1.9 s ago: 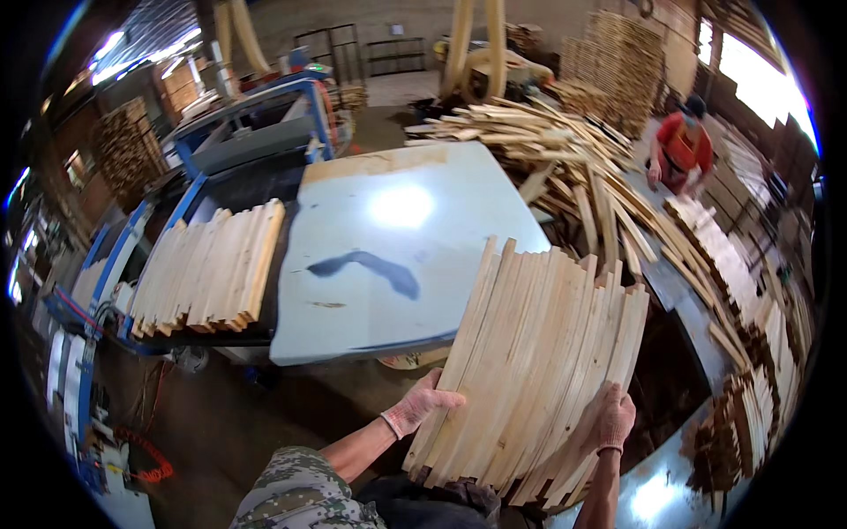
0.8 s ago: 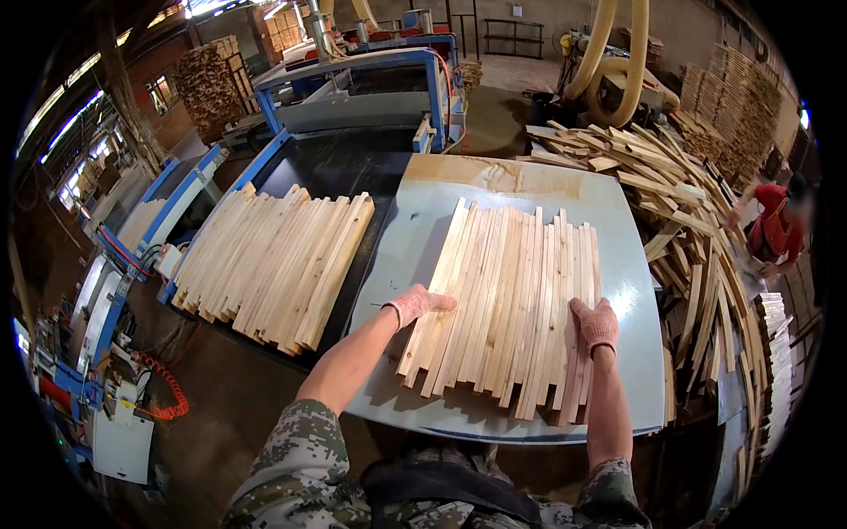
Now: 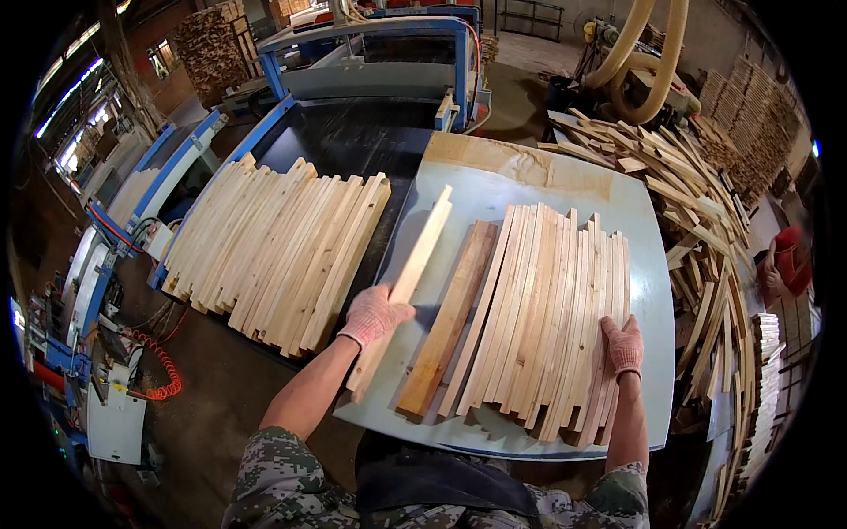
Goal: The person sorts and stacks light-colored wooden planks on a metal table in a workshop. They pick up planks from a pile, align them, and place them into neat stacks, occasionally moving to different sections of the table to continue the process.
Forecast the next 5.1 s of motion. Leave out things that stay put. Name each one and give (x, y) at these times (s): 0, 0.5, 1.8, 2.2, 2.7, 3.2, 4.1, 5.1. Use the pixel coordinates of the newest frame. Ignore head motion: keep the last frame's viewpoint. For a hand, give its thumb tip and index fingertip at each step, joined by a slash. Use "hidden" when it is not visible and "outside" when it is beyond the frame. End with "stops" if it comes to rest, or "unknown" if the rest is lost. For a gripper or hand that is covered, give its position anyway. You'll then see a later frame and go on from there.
wide bundle of pale planks: (545, 317) (553, 323) (553, 323) (553, 323) (544, 320) (541, 315) (506, 317) (253, 258)
small bunch of pale planks: (401, 291) (403, 150) (403, 150) (403, 150) (403, 150) (403, 150) hidden hidden
single brownish plank: (447, 317) (447, 317) (453, 324) (466, 302) hidden hidden hidden hidden
left hand: (409, 311)/(396, 299) (347, 269)/(325, 232) (257, 297)/(269, 294) (441, 351)/(443, 321) (467, 354)/(457, 314) (471, 340)/(453, 307) (450, 347)/(430, 305) (214, 258)/(206, 236)
right hand: (606, 322)/(634, 315) (506, 312)/(544, 280) (412, 410)/(444, 401) (422, 391)/(454, 383) (626, 344)/(653, 337) (618, 312)/(620, 335) (595, 311)/(592, 327) (287, 251)/(291, 265)

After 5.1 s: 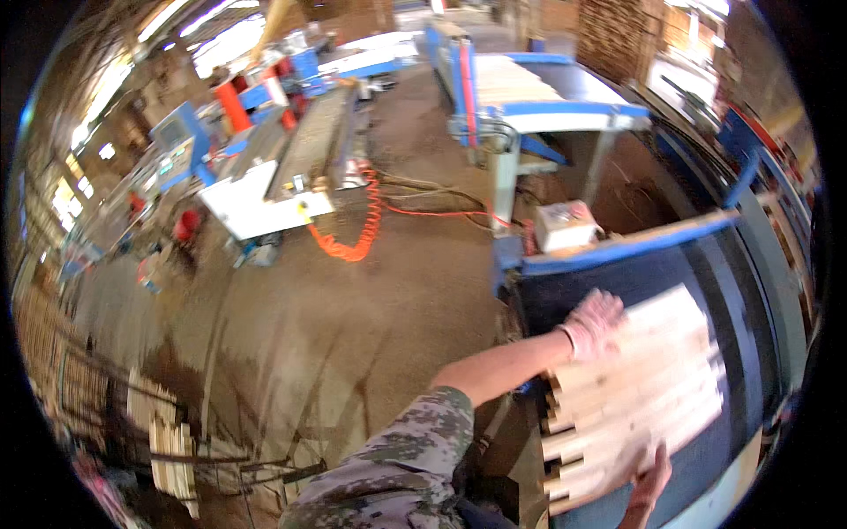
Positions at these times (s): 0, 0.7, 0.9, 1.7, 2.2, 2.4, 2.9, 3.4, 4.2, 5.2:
wide bundle of pale planks: (633, 394) (633, 337) stops
left hand: (613, 354)/(623, 310) (606, 457)/(599, 467) outside (493, 513)/(498, 505) outside outside unknown
right hand: (663, 446)/(646, 447) (591, 416)/(590, 412) (530, 473)/(532, 477) outside outside outside outside unknown

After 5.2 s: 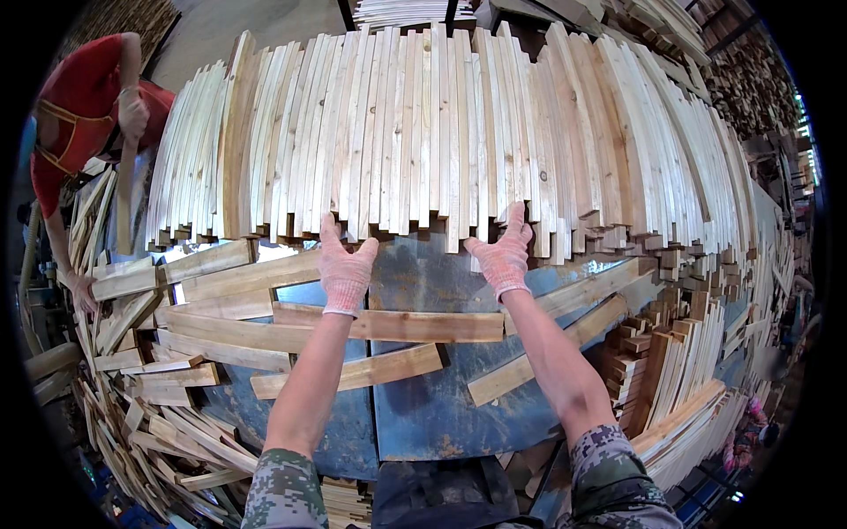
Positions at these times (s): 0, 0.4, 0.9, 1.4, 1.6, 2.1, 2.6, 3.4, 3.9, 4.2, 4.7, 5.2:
wide bundle of pale planks: (421, 135) (429, 143) (438, 187) (433, 304) (433, 304) (433, 308) (431, 383) outside outside outside outside outside
left hand: (373, 241)/(326, 217) (368, 235)/(334, 215) (356, 300)/(322, 280) (343, 405)/(329, 392) (350, 331)/(325, 305) (376, 330)/(349, 290) (377, 434)/(335, 381) outside outside outside outside outside
right hand: (469, 244)/(525, 204) (470, 242)/(524, 206) (483, 305)/(533, 262) (486, 436)/(512, 396) (534, 349)/(551, 328) (512, 280)/(525, 297) (514, 363)/(526, 368) outside/(408, 514) outside outside outside outside

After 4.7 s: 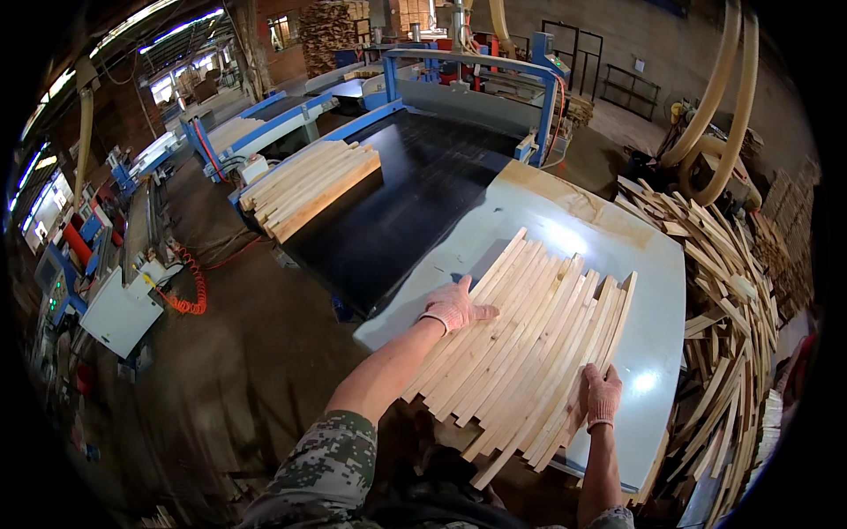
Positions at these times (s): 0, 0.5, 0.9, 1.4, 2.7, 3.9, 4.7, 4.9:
wide bundle of pale planks: (527, 350) (419, 260) (377, 233) (372, 225) hidden hidden hidden hidden
left hand: (495, 313)/(464, 277) (388, 239)/(374, 218) (345, 215)/(332, 198) (336, 205)/(332, 192) (438, 473)/(435, 469) unknown
right hand: (591, 366)/(597, 366) (465, 270)/(478, 273) (408, 231)/(430, 241) (358, 282)/(384, 276) outside unknown

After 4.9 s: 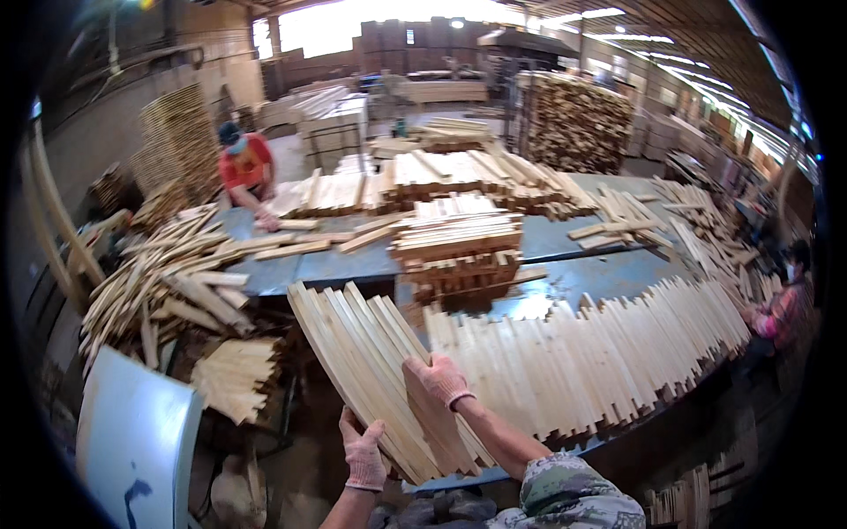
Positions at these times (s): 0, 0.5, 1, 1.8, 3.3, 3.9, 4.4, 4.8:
narrow bundle of pale planks: (381, 381) (199, 466) (163, 517) hidden hidden (123, 505) hidden hidden
left hand: (382, 424)/(355, 403) (209, 503)/(199, 498) (161, 527)/outside unknown
right hand: (409, 361)/(428, 369) (210, 448)/(230, 448) (153, 502)/(157, 491) unknown

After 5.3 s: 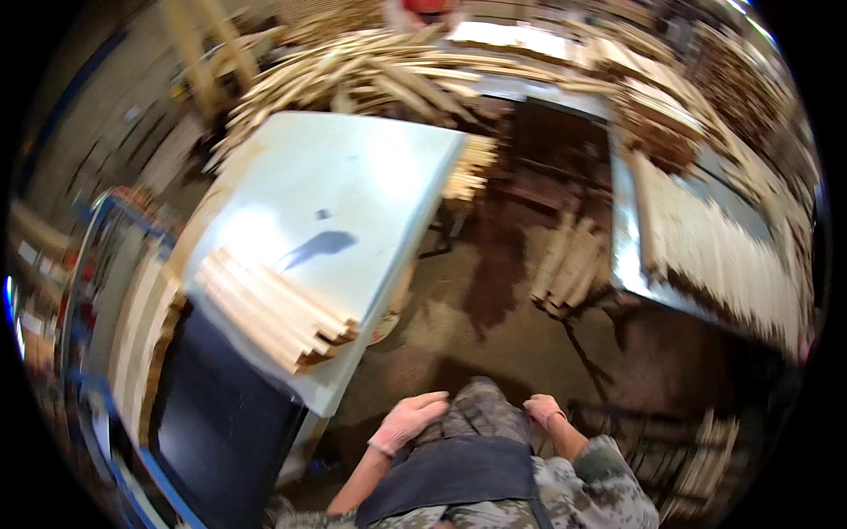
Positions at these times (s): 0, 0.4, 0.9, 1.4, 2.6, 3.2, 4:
left hand: (440, 407)/(443, 399) (486, 379)/(481, 371) (489, 367)/(487, 364) (444, 365)/(447, 362) (398, 373)/(396, 384) (465, 283)/(461, 284) (572, 246)/(564, 247)
right hand: (525, 408)/(525, 411) (547, 385)/(552, 385) (543, 392)/(545, 394) (516, 357)/(522, 359) (566, 381)/(565, 384) (596, 352)/(595, 358) (691, 303)/(701, 316)

